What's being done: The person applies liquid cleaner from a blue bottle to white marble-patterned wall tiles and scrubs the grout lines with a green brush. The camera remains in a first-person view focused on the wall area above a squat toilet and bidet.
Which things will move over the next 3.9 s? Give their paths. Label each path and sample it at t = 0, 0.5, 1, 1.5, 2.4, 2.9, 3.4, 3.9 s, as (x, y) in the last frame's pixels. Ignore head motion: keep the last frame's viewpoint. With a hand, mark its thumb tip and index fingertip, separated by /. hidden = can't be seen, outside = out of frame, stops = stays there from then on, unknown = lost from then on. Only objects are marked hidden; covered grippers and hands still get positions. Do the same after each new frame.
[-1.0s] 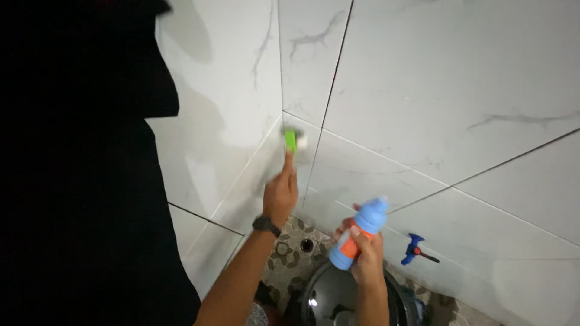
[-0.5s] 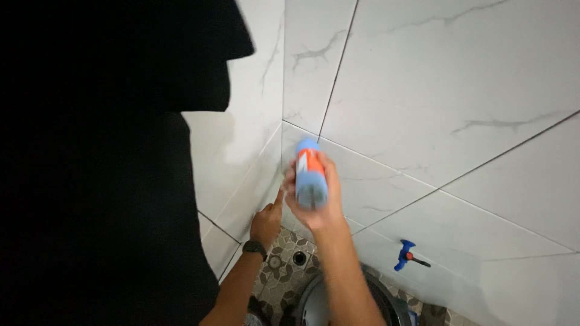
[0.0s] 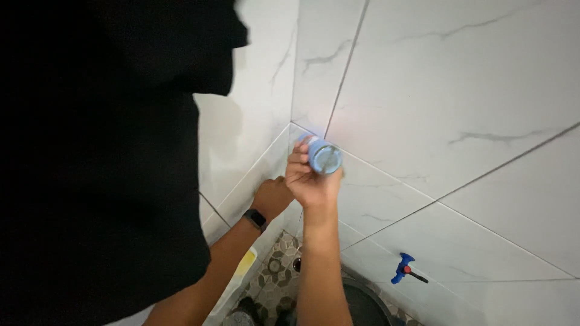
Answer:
green scrub brush: (299, 130) (299, 120) (303, 128) (303, 129) (304, 185) (295, 157) outside outside
blue cleaner bottle with orange label: (321, 154) (383, 210) (358, 223) (378, 225) (351, 225) (338, 201) (367, 168) (401, 176)
left hand: (289, 192)/(288, 192) (299, 153)/(291, 129) (302, 156)/(292, 132) (311, 158)/(296, 134) (304, 212)/(298, 188) (298, 186)/(290, 161) (287, 30)/outside (294, 0)/outside
right hand: (324, 142)/(311, 139) (407, 204)/(361, 186) (352, 221)/(352, 213) (368, 225)/(379, 214) (340, 227)/(350, 216) (327, 210)/(339, 196) (348, 179)/(365, 158) (370, 188)/(393, 165)

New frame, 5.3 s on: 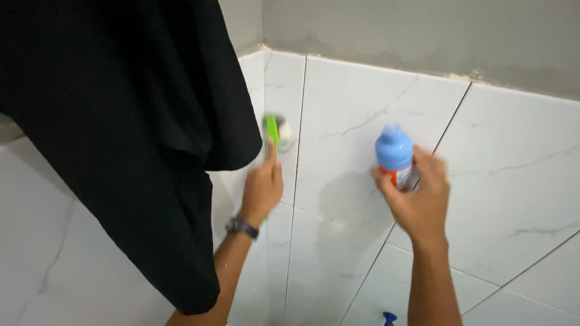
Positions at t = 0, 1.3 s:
green scrub brush: (273, 133) (293, 71)
blue cleaner bottle with orange label: (394, 160) (428, 114)
left hand: (279, 163)/(269, 139) (283, 176)/(276, 169)
right hand: (376, 173)/(401, 147) (409, 126)/(431, 105)

